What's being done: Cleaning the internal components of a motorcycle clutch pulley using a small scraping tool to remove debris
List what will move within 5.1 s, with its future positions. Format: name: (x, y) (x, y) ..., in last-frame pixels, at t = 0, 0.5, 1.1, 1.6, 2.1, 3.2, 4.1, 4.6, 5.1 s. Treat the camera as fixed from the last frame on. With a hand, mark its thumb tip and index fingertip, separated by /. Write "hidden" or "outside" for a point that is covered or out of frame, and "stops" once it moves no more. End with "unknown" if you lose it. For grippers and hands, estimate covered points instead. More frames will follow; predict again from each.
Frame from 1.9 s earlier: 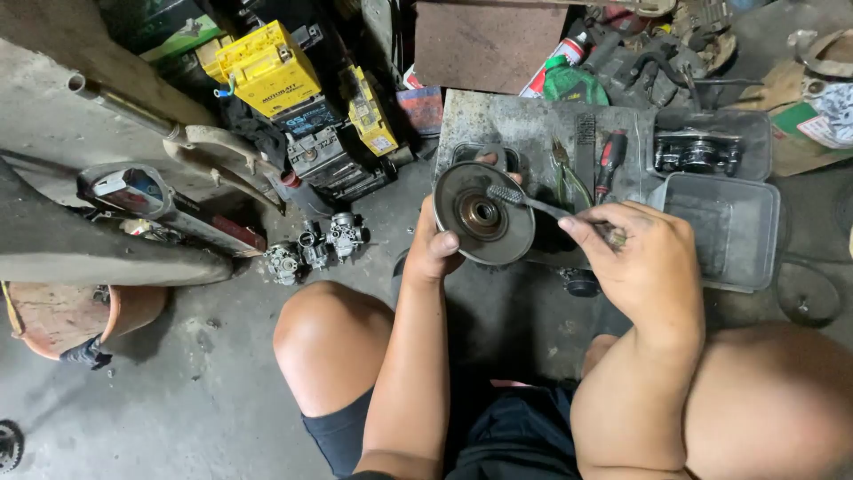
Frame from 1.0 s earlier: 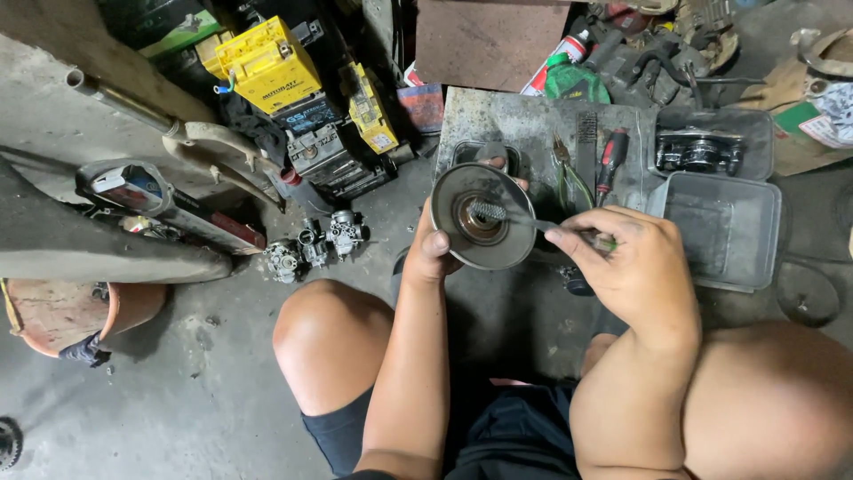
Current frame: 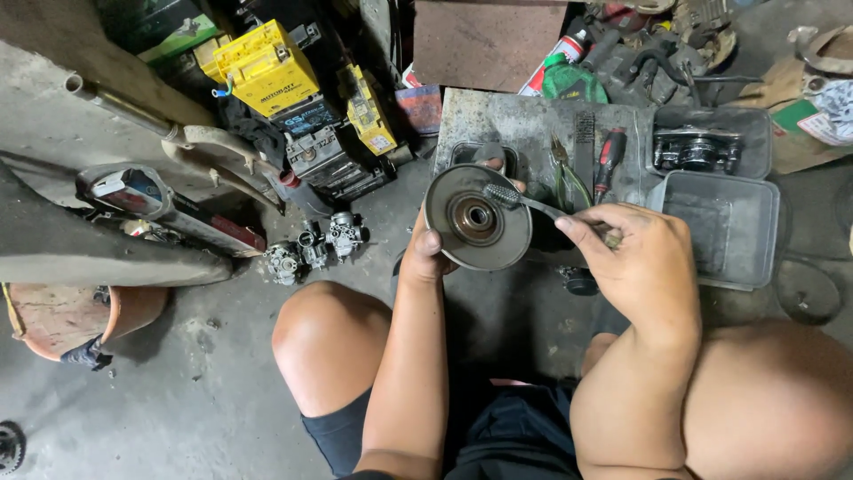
small wire brush with green handle: (549, 211) (553, 223) (536, 210) (533, 209) (544, 197) (538, 223) (535, 223) (527, 203) (545, 234)
left hand: (441, 245)/(498, 164) (433, 238)/(491, 162) (435, 234)/(495, 173) (440, 218)/(491, 173) (442, 207)/(474, 186) (480, 216)/(483, 209) (485, 223)/(470, 188) (468, 205)/(479, 201) (494, 234)/(464, 169)
right hand: (568, 224)/(580, 219) (575, 235)/(589, 231) (555, 219)/(559, 226) (547, 222)/(566, 223) (561, 210)/(580, 215) (561, 240)/(575, 238) (549, 239)/(564, 239) (541, 216)/(555, 217) (564, 244)/(582, 251)

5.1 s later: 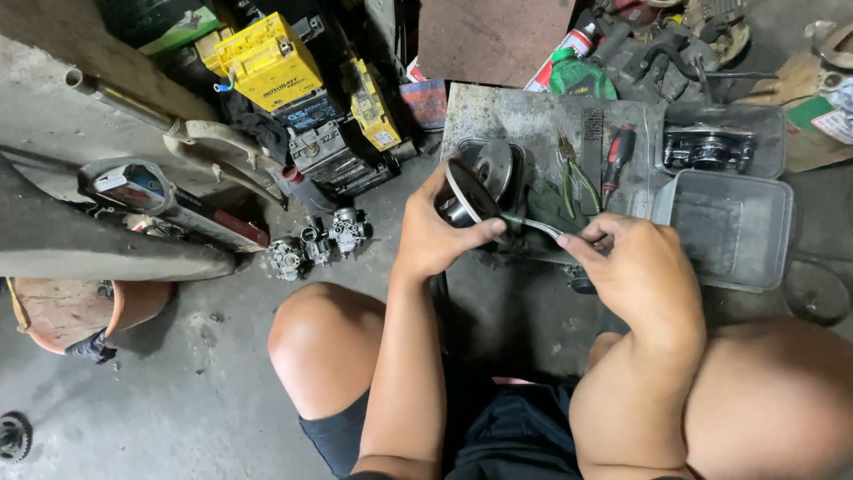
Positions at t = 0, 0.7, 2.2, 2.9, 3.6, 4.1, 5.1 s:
small wire brush with green handle: (549, 231) (528, 196) (544, 208) (542, 219) (546, 204) (542, 206) (538, 203)
left hand: (496, 230)/(467, 163) (466, 203)/(468, 178) (446, 216)/(450, 143) (448, 235)/(441, 142) (431, 201)/(464, 166) (421, 185)/(481, 180) (433, 201)/(463, 185)
right hand: (568, 240)/(586, 248) (539, 208)/(556, 214) (561, 212)/(570, 221) (568, 228)/(565, 236) (566, 213)/(569, 216) (559, 211)/(557, 211) (555, 217)/(560, 218)

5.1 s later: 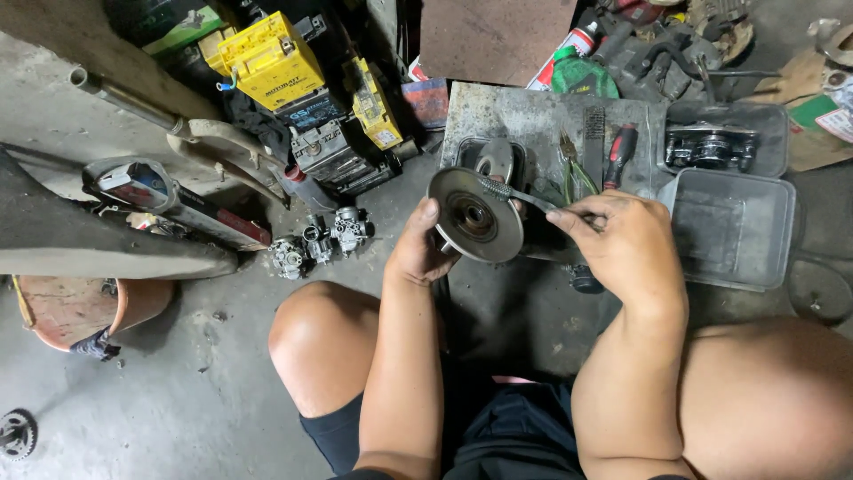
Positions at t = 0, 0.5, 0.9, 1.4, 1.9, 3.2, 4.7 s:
round metal clutch pulley: (475, 215) (479, 219) (479, 214) (475, 211) (486, 213) (463, 189) (455, 196)
small wire brush with green handle: (541, 204) (529, 206) (548, 199) (548, 207) (517, 205) (518, 196) (531, 204)
left hand: (436, 202)/(466, 186) (451, 206)/(482, 187) (451, 204)/(476, 193) (450, 198)/(474, 189) (466, 224)/(489, 174) (508, 230)/(428, 139) (452, 220)/(443, 150)
right hand: (558, 218)/(563, 219) (544, 215)/(545, 216) (568, 213)/(573, 212) (568, 220)/(570, 218) (535, 214)/(530, 213) (537, 220)/(529, 208) (553, 222)/(542, 204)

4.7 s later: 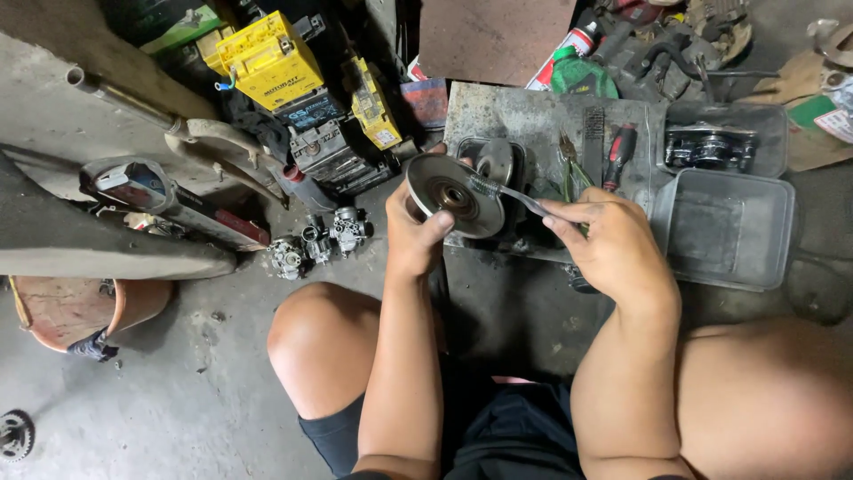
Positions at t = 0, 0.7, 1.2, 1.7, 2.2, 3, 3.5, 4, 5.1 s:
round metal clutch pulley: (454, 196) (458, 195) (449, 188) (449, 185) (464, 190) (466, 204) (478, 218) (469, 203) (471, 196)
small wire brush with green handle: (530, 204) (549, 188) (521, 228) (522, 226) (559, 198) (522, 204) (512, 213) (545, 211) (548, 198)
left hand: (452, 221)/(442, 150) (418, 171)/(466, 162) (402, 155)/(455, 165) (402, 171)/(453, 149) (465, 219)/(449, 140) (441, 223)/(475, 159) (451, 236)/(487, 171) (463, 228)/(474, 173) (474, 191)/(472, 181)
right hand: (553, 221)/(542, 204) (566, 208)/(559, 190) (536, 234)/(532, 231) (537, 233)/(538, 227) (581, 220)/(586, 209) (549, 219)/(548, 219) (533, 223)/(541, 223) (565, 228)/(575, 227) (561, 213)/(568, 216)

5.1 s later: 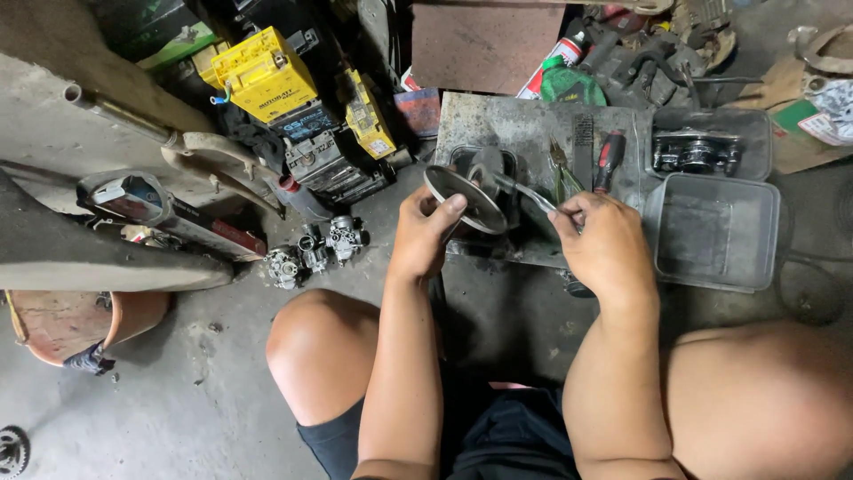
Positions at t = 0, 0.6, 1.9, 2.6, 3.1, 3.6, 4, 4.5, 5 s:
round metal clutch pulley: (465, 200) (455, 188) (458, 208) (458, 197) (467, 213) (476, 229) (462, 199) (437, 179) (432, 195)
small wire brush with green handle: (541, 201) (504, 234) (530, 201) (534, 212) (523, 201) (522, 206) (536, 209) (522, 225) (512, 228)
left hand: (468, 196)/(466, 186) (434, 176)/(449, 166) (427, 232)/(456, 159) (454, 224)/(445, 152) (430, 220)/(471, 168) (439, 242)/(487, 190) (464, 219)/(457, 157) (448, 187)/(422, 152) (420, 223)/(407, 137)
right hand: (554, 216)/(561, 219) (508, 227)/(509, 225) (555, 221)/(560, 216) (561, 236)/(564, 236) (541, 216)/(547, 213) (538, 217)/(548, 213) (560, 230)/(563, 224) (538, 232)/(536, 229) (530, 230)/(527, 233)

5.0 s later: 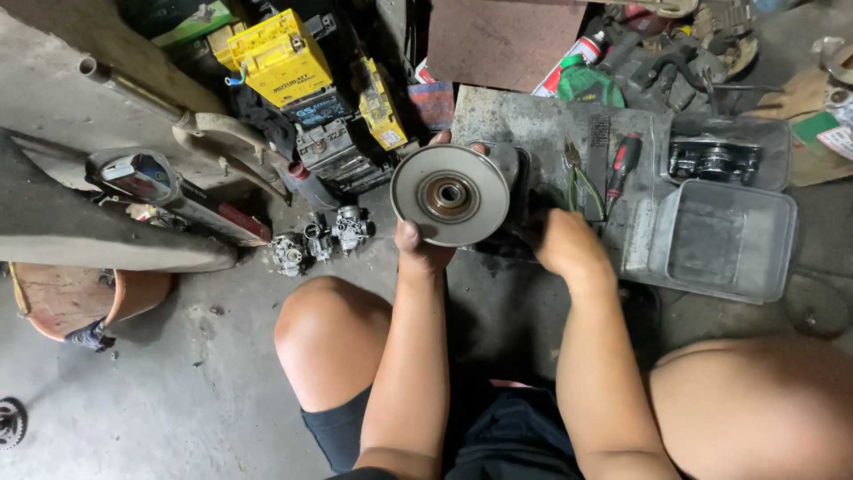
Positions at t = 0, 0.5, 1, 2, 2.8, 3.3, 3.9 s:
round metal clutch pulley: (450, 195) (458, 187) (479, 208) (469, 212) (481, 212) (477, 201) (473, 202)
small wire brush with green handle: (524, 232) (552, 197) (560, 205) (535, 232) (540, 222) stops
left hand: (439, 222)/(427, 136) (473, 221)/(431, 141) (468, 249)/(472, 149) (447, 257)/(471, 154) (473, 254)/(476, 151) (492, 247)/(451, 142) (478, 245)/(455, 142)
right hand: (542, 234)/(538, 237) (572, 213)/(575, 210) (578, 217)/(583, 217) (563, 246)/(562, 246) (570, 239)/(569, 242) (566, 238)/(566, 238) (569, 237)/(575, 242)

